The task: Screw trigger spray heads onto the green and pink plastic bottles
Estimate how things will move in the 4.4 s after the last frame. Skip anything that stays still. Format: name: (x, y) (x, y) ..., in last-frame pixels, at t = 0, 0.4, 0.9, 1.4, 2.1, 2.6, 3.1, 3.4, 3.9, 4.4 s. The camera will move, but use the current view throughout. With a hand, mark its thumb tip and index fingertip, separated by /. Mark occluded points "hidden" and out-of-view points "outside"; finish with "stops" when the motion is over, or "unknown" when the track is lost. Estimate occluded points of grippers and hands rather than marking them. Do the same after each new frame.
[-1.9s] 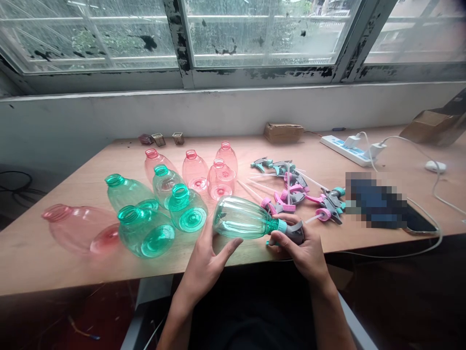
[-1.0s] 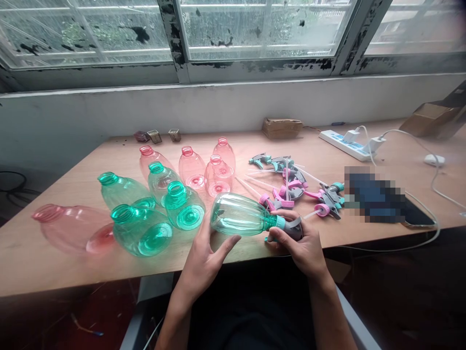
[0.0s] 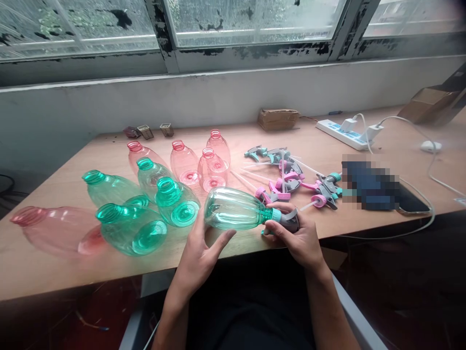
left hand: (231, 228)/(218, 198) (231, 228)/(219, 202) (231, 227)/(217, 201) (231, 228)/(218, 201) (230, 229)/(213, 198) (228, 229)/(214, 199) (229, 228)/(213, 197) (229, 228)/(213, 198) (228, 229)/(210, 197) (224, 228)/(208, 200)

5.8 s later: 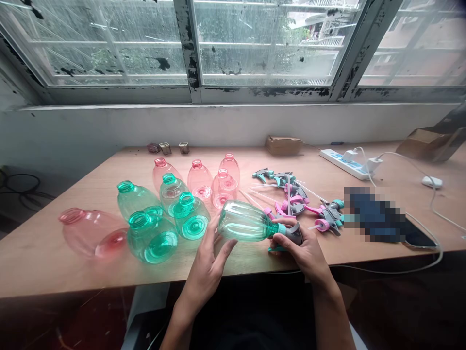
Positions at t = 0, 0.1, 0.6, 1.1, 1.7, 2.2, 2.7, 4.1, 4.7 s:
green plastic bottle with trigger spray head: (252, 224) (254, 223) (249, 232) (251, 236) (248, 234) (250, 228) stops
left hand: (234, 237)/(226, 212) (234, 237)/(227, 213) (237, 245)/(223, 214) (236, 247)/(226, 215) (237, 247)/(224, 214) (235, 241)/(224, 215) (241, 247)/(230, 231) (236, 242)/(228, 227) (238, 243)/(226, 221)
right hand: (274, 235)/(274, 223) (276, 233)/(275, 222) (277, 245)/(274, 232) (282, 257)/(279, 240) (276, 250)/(272, 236) (274, 243)/(273, 232) (279, 234)/(280, 227) (275, 236)/(276, 229) (274, 237)/(274, 228)

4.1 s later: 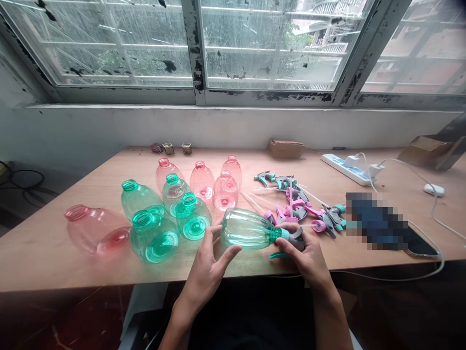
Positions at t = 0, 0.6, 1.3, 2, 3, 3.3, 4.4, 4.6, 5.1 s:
left hand: (237, 243)/(229, 228) (239, 244)/(228, 222) (240, 244)/(228, 217) (238, 242)/(228, 215) (238, 242)/(228, 219) stops

